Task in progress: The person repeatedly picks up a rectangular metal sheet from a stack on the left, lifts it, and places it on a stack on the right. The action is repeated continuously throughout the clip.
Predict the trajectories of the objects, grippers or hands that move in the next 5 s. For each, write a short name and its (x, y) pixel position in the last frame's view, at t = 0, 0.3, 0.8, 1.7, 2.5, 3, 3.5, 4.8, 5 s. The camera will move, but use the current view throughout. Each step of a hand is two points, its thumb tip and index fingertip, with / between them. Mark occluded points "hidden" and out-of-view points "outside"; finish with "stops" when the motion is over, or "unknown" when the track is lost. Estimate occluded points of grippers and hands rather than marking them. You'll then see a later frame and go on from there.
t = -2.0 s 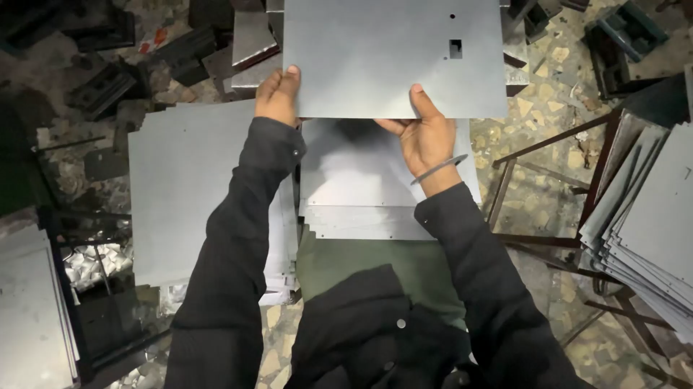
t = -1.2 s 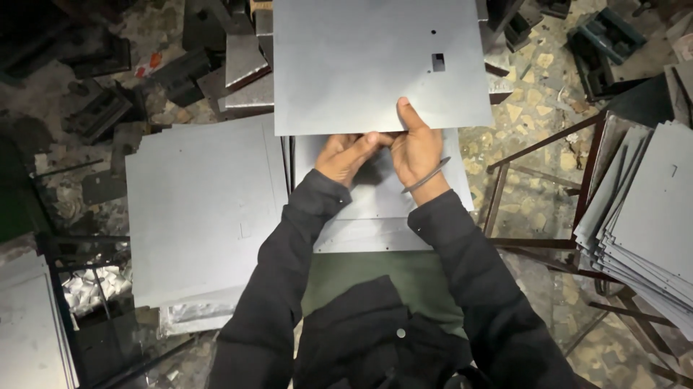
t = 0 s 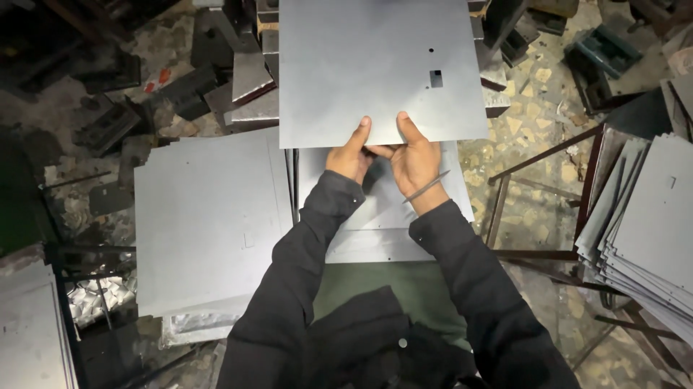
gray metal sheet with cutout: (379, 54) (378, 58) (379, 59) (404, 173) (371, 76) (370, 70) (370, 63) stops
left hand: (371, 113)/(359, 118) (368, 116)/(358, 124) (370, 114)/(359, 119) (288, 147)/(284, 133) (280, 137)/(282, 120) (278, 118)/(277, 108) (272, 116)/(267, 116) (275, 121)/(274, 119) (275, 123)/(274, 122)
right hand: (404, 115)/(407, 112) (405, 116)/(408, 111) (403, 116)/(406, 113) (537, 164)/(490, 161) (426, 151)/(423, 144) (423, 138)/(421, 130) (423, 119)/(422, 114) (424, 121)/(425, 122) (423, 121)/(424, 122)

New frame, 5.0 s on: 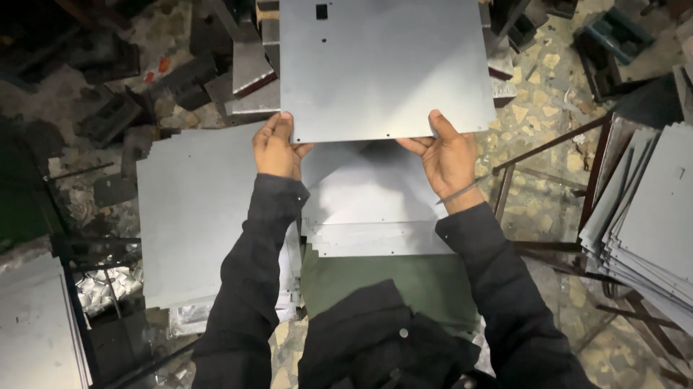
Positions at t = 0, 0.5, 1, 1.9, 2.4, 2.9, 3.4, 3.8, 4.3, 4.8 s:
gray metal sheet with cutout: (383, 50) (386, 51) (385, 55) (391, 150) (389, 188) stops
gray metal sheet with cutout: (210, 216) (210, 216) (210, 216) (194, 259) (289, 166) (390, 65) (395, 56) (393, 57) (398, 57) (390, 65)
left hand: (284, 113)/(283, 112) (285, 113)/(283, 111) (284, 113)/(283, 112) (140, 308)/(138, 335) (199, 252)/(201, 243) (297, 93)/(301, 102) (269, 90)/(299, 102) (362, 164)/(359, 134) (375, 140)/(373, 124) (387, 126)/(367, 126)
right hand: (436, 111)/(436, 112) (437, 110)/(438, 112) (436, 110)/(438, 108) (411, 224)/(408, 245) (371, 287)/(360, 259) (420, 120)/(414, 119) (423, 115)/(417, 119) (422, 114)/(419, 117) (425, 116)/(421, 121) (490, 166)/(440, 152)

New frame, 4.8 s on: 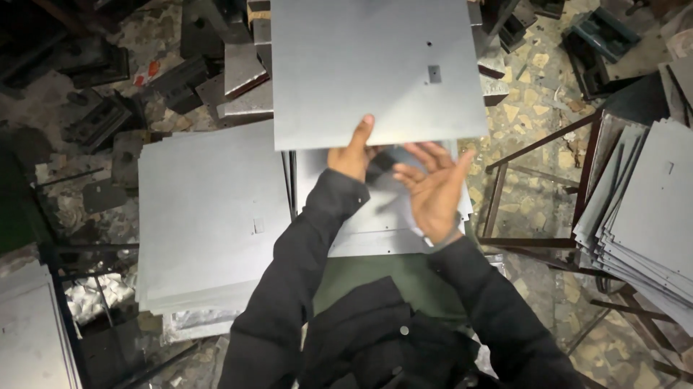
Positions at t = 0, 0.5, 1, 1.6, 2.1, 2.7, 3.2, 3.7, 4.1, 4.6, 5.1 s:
gray metal sheet with cutout: (376, 54) (361, 205) (374, 64) (379, 51) (374, 52) (385, 134) (364, 174) stops
gray metal sheet with cutout: (214, 213) (214, 213) (214, 213) (214, 213) (214, 213) (201, 230) (261, 153) (371, 54) (376, 49) stops
left hand: (375, 117)/(356, 118) (283, 128)/(280, 102) (284, 109)/(285, 95) (283, 93)/(277, 93) (286, 92)/(284, 92) (136, 274)/(118, 304) (180, 251)/(185, 224) (282, 76)/(273, 83) (287, 73)/(280, 79) (333, 143)/(335, 130) (379, 146)/(374, 115)
right hand: (479, 156)/(429, 143) (459, 196)/(452, 167) (423, 128)/(422, 117) (428, 101)/(419, 97) (424, 100)/(415, 98) (406, 219)/(404, 236) (365, 275)/(349, 246) (404, 107)/(397, 111) (406, 104)/(397, 108) (408, 97)/(398, 103) (413, 99)/(403, 104)

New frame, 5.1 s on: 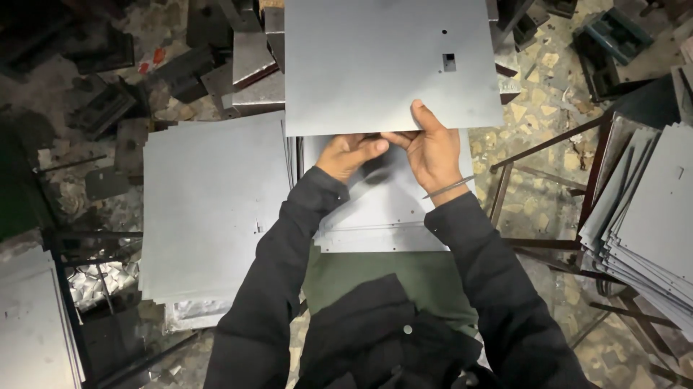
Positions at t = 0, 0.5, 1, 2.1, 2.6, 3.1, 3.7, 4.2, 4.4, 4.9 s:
gray metal sheet with cutout: (390, 45) (389, 39) (361, 213) (377, 56) (384, 53) (380, 51) (384, 145) (379, 175) stops
gray metal sheet with cutout: (217, 209) (217, 209) (217, 209) (217, 209) (217, 209) (217, 209) (200, 235) (236, 161) (344, 113) (375, 52)
left hand: (385, 147)/(380, 115) (386, 95)/(369, 105) (286, 131)/(287, 124) (295, 101)/(292, 94) (299, 100)/(295, 92) (299, 100)/(297, 93) (150, 275)/(132, 303) (170, 257)/(175, 228) (262, 144)/(268, 158) (287, 67)/(291, 70)
right hand: (421, 100)/(410, 105) (438, 130)/(427, 128) (463, 213)/(461, 180) (443, 100)/(437, 95) (444, 100)/(441, 95) (444, 97)/(434, 98) (406, 215)/(405, 234) (373, 262)/(360, 234) (385, 204)/(402, 236) (413, 106)/(399, 106)

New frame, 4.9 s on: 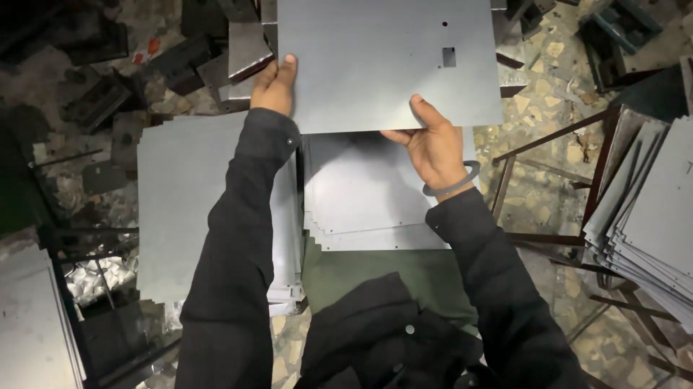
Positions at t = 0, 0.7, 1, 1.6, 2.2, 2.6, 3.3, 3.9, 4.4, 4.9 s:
gray metal sheet with cutout: (388, 43) (384, 29) (393, 32) (403, 32) (391, 38) (396, 191) (377, 53) (377, 29) (375, 27) (380, 32)
left hand: (289, 61)/(292, 64) (311, 113)/(317, 110) (374, 150)/(365, 118) (383, 123)/(375, 110) (371, 112)/(363, 107) (290, 80)/(295, 85) (284, 109)/(282, 95) (286, 74)/(280, 67) (288, 74)/(276, 69) (292, 79)/(287, 72)
right hand: (418, 101)/(404, 101) (418, 95)/(407, 99) (421, 93)/(409, 100) (423, 100)/(410, 104) (449, 145)/(438, 140) (499, 166)/(483, 165) (430, 124)/(422, 119) (434, 88)/(423, 90) (432, 91)/(420, 95) (417, 107)/(406, 108)

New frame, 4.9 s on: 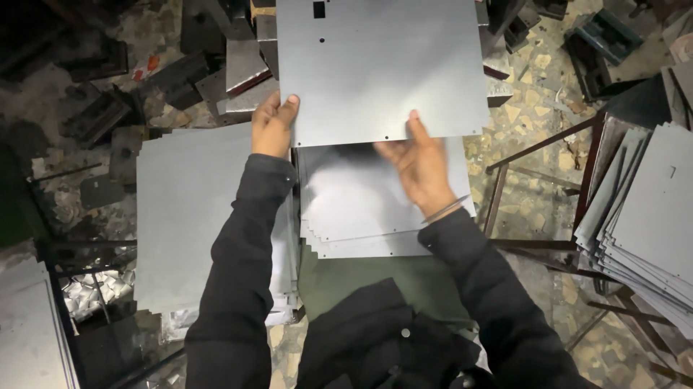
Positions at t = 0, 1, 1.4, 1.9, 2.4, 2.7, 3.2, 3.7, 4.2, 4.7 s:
gray metal sheet with cutout: (381, 52) (379, 181) stops
gray metal sheet with cutout: (202, 214) (187, 206) (365, 99) (387, 49) (386, 46) (388, 47) (433, 120) (368, 162) (376, 70) (376, 58)
left hand: (294, 94)/(288, 86) (140, 290)/(129, 268) (281, 102)/(280, 96) (295, 55)/(276, 62) (263, 78)/(266, 105) (366, 159)/(362, 123) (351, 157)/(339, 135) (242, 89)/(298, 84) (289, 82)/(276, 81) (292, 78)/(282, 78)
right hand: (417, 119)/(406, 119) (387, 260)/(372, 253) (408, 178)/(412, 203) (421, 122)/(429, 134) (421, 122)/(423, 122) (422, 125)/(421, 125) (516, 141)/(483, 138) (469, 178)/(456, 169) (415, 112)/(400, 115) (418, 110)/(411, 109)

